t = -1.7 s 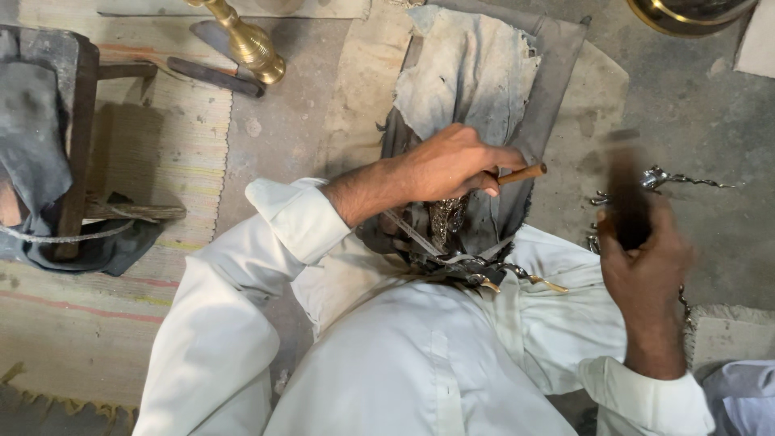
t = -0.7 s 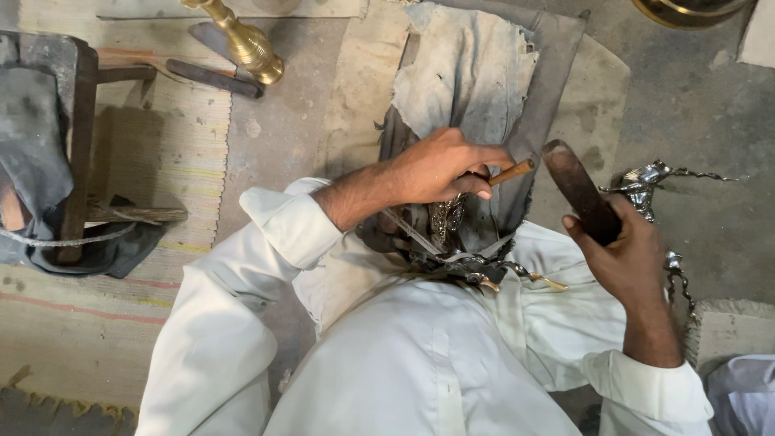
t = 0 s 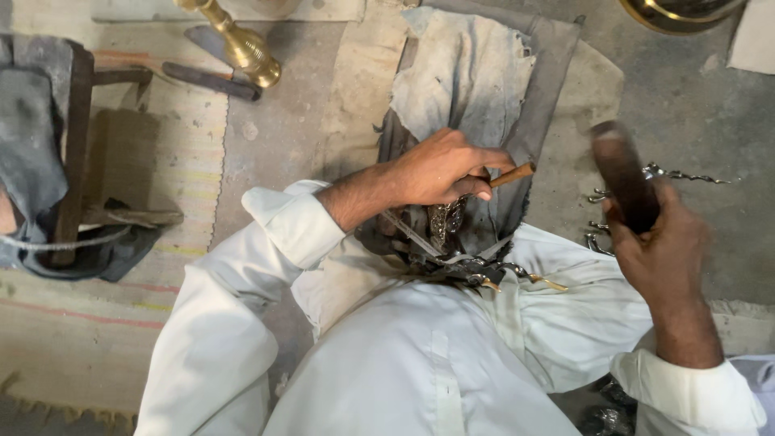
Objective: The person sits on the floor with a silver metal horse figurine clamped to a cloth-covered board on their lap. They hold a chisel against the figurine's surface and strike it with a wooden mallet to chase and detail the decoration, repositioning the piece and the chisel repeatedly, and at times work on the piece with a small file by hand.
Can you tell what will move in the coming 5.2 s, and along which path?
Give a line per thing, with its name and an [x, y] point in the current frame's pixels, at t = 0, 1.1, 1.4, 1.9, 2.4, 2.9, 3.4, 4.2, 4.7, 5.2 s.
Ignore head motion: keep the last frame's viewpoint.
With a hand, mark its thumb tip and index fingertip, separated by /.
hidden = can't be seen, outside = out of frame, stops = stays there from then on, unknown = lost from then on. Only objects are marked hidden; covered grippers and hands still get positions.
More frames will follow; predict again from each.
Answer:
dark wooden mallet stick: [630, 188] [642, 199] [586, 220] [592, 204] [627, 197] [599, 212] [592, 239] [484, 210] [484, 217] [451, 237]
small orange-brown chisel: [506, 178] [510, 183] [510, 163] [504, 181] [507, 183] [505, 185] [475, 130] [450, 127] [443, 129] [429, 139]
silver horned animal figurine: [446, 226] [446, 226] [446, 226] [446, 226] [446, 226] [446, 226] [446, 226] [432, 196] [428, 196] [427, 189]
left hand: [492, 198]/[510, 169] [495, 200]/[513, 176] [497, 191]/[509, 161] [492, 201]/[510, 170] [493, 204]/[509, 174] [491, 205]/[509, 176] [473, 160]/[477, 134] [449, 154]/[455, 140] [450, 153]/[451, 139] [440, 155]/[439, 143]
right hand: [604, 211]/[626, 202] [610, 219]/[629, 203] [587, 243]/[596, 220] [588, 218]/[608, 207] [596, 225]/[616, 210] [604, 225]/[622, 210] [535, 277]/[543, 240] [433, 249]/[441, 240] [431, 256]/[446, 235] [429, 277]/[434, 239]

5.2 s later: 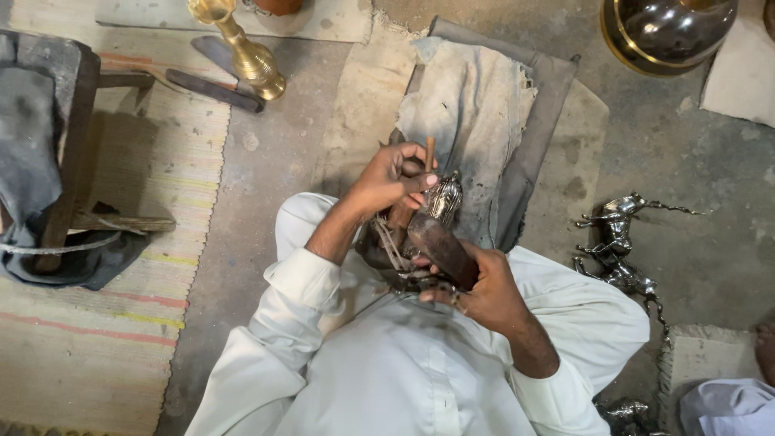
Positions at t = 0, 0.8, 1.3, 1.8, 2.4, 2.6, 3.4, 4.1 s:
dark wooden mallet stick: [448, 254] [499, 209] [480, 206] [486, 192] [462, 204] [485, 191] [483, 225] [531, 228]
small orange-brown chisel: [430, 159] [425, 150] [401, 168] [426, 151] [393, 173] [405, 188] [410, 185] [456, 189]
silver horned animal figurine: [440, 208] [433, 233] [431, 243] [438, 234] [425, 244] [431, 246] [436, 249] [438, 254]
left hand: [440, 175]/[438, 163] [441, 171]/[433, 143] [416, 187]/[409, 161] [442, 174]/[434, 144] [414, 193]/[403, 168] [420, 205]/[414, 182] [427, 207]/[419, 181] [465, 208]/[451, 180]
right hand: [426, 293]/[432, 256] [466, 224]/[478, 207] [443, 217]/[455, 217] [453, 203]/[459, 201] [430, 237]/[444, 211] [447, 213]/[454, 201] [462, 216]/[460, 222] [514, 245]/[509, 222]

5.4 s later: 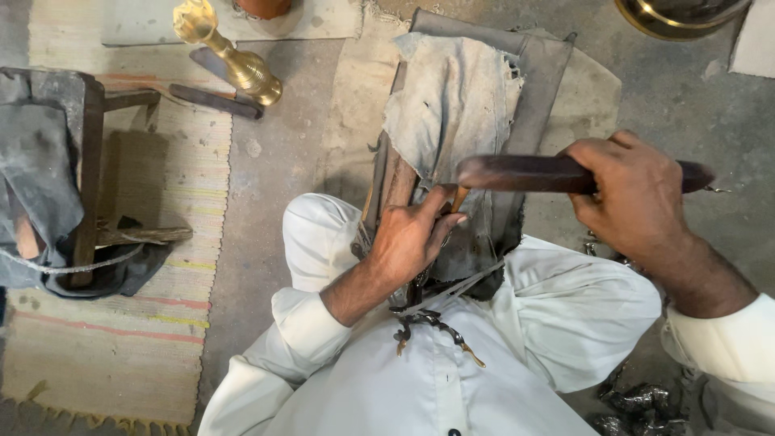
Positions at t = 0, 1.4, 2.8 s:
dark wooden mallet stick: [584, 174] [596, 182] [604, 168]
right hand: [578, 190]/[571, 166] [586, 197]/[582, 174] [601, 174]/[604, 155]

